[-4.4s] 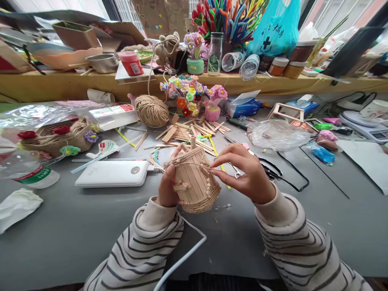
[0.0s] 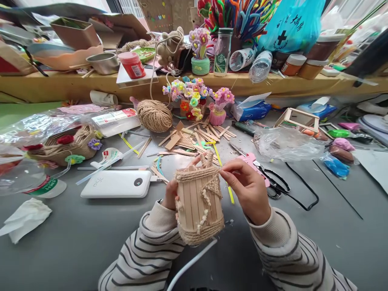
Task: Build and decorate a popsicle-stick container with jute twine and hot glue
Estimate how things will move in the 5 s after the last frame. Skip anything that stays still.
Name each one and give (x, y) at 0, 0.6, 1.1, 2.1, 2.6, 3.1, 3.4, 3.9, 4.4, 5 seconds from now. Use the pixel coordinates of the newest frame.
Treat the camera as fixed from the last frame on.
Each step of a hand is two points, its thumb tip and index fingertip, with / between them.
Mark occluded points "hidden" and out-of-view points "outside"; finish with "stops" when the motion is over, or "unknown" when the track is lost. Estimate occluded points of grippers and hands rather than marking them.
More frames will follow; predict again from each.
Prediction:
popsicle-stick container with jute trim: hidden (200, 200) (201, 198) hidden hidden (198, 192) (199, 188) (201, 192) (203, 192) (193, 185)
right hand: (222, 174)/(221, 173) (220, 231)/(208, 170) (228, 213)/(209, 167) (242, 226)/(208, 173) (235, 221)/(207, 178) (233, 193)/(209, 171) (233, 184)/(210, 170) (234, 184)/(210, 167) unknown

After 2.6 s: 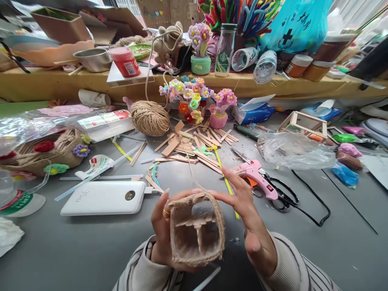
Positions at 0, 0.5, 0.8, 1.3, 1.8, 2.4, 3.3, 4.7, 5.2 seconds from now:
popsicle-stick container with jute trim: hidden (200, 208) (201, 205) (203, 209) (205, 208) (194, 199) (191, 203) (201, 221) (185, 219)
right hand: (251, 261)/(212, 195) (245, 217)/(213, 185) (243, 205)/(213, 183) (244, 205)/(213, 179) unknown

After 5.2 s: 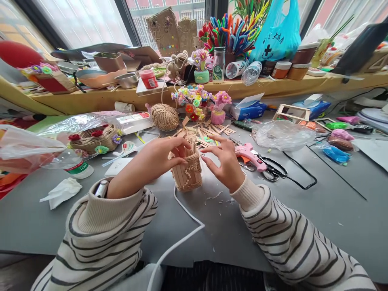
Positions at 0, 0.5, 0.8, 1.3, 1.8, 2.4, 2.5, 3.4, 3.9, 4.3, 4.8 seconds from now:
small silver scissors: (242, 170) (242, 170) (242, 170) (242, 170) (242, 170) (242, 170) (242, 170) (242, 170) (241, 168) (245, 172) (251, 178)
left hand: (186, 160)/(188, 152) (186, 156)/(191, 153) (184, 151)/(191, 152) (188, 158)/(191, 155) (190, 153)/(192, 151) (194, 152)/(192, 151) (195, 151)/(192, 151) (193, 151)/(189, 152) stops
right hand: (204, 157)/(202, 153) (205, 155)/(203, 154) (205, 154)/(205, 154) (200, 153)/(203, 155) (201, 154)/(203, 155) (199, 154)/(201, 155) (200, 154)/(201, 154) (246, 174)/(248, 172) (245, 172)/(249, 169) unknown

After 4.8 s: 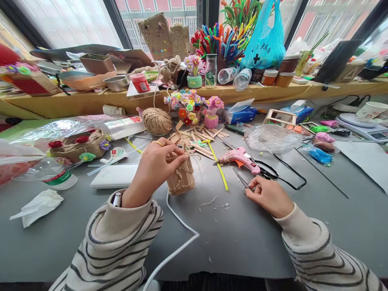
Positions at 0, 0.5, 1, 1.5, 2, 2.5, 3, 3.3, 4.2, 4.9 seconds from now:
small silver scissors: (245, 183) (218, 175) (199, 176) (196, 176) (197, 180) (196, 174) stops
right hand: (246, 189)/(251, 190) (212, 185)/(222, 184) (190, 187)/(204, 188) (187, 189)/(201, 187) (190, 196)/(203, 192) (187, 187)/(201, 185) (188, 186)/(200, 185) (190, 184)/(201, 188) (191, 181)/(204, 187) (189, 186)/(203, 187)

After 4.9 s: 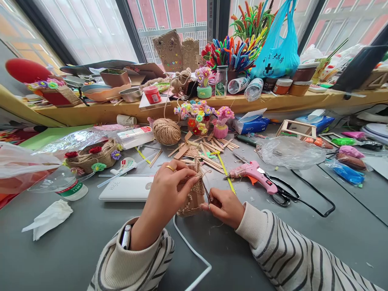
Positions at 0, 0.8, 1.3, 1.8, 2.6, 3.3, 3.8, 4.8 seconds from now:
popsicle-stick container with jute trim: (191, 195) (191, 194) (196, 197) (201, 202) (197, 200) (202, 195) (204, 185) (206, 184)
small silver scissors: (207, 193) (208, 194) (223, 198) (239, 196) (243, 198) (247, 201) stops
left hand: (195, 177)/(196, 178) (196, 176)/(196, 178) (201, 178)/(196, 182) (201, 184)/(197, 182) (176, 185)/(180, 179) (185, 194)/(193, 162) (200, 179)/(196, 160) (202, 180)/(194, 159)
right hand: (199, 204)/(214, 206) (201, 202)/(215, 209) (221, 208)/(232, 211) (243, 202)/(245, 204) (225, 209)/(218, 199) (214, 195)/(214, 189) (214, 175)/(209, 168) (215, 171)/(211, 166)

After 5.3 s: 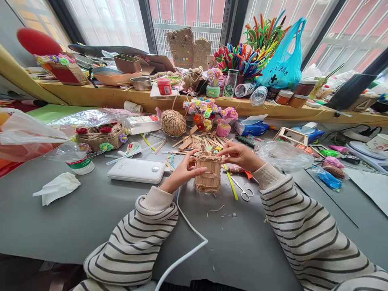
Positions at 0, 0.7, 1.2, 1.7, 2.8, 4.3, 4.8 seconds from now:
popsicle-stick container with jute trim: (208, 173) (208, 172) (208, 172) (206, 170) (189, 153) (175, 149) (175, 149)
short piece of jute twine: hidden hidden hidden hidden (211, 182) (205, 169) (268, 154)
left hand: (206, 167)/(198, 151) (205, 167)/(200, 152) (203, 165)/(198, 152) (201, 163)/(193, 151) (180, 152)/(167, 148) (161, 147)/(166, 146) (162, 147)/(166, 147)
right hand: (218, 162)/(214, 158) (219, 162)/(215, 158) (219, 161)/(214, 156) (230, 152)/(225, 152) (256, 171)/(260, 177) (212, 184)/(212, 186) (259, 161)/(258, 163)

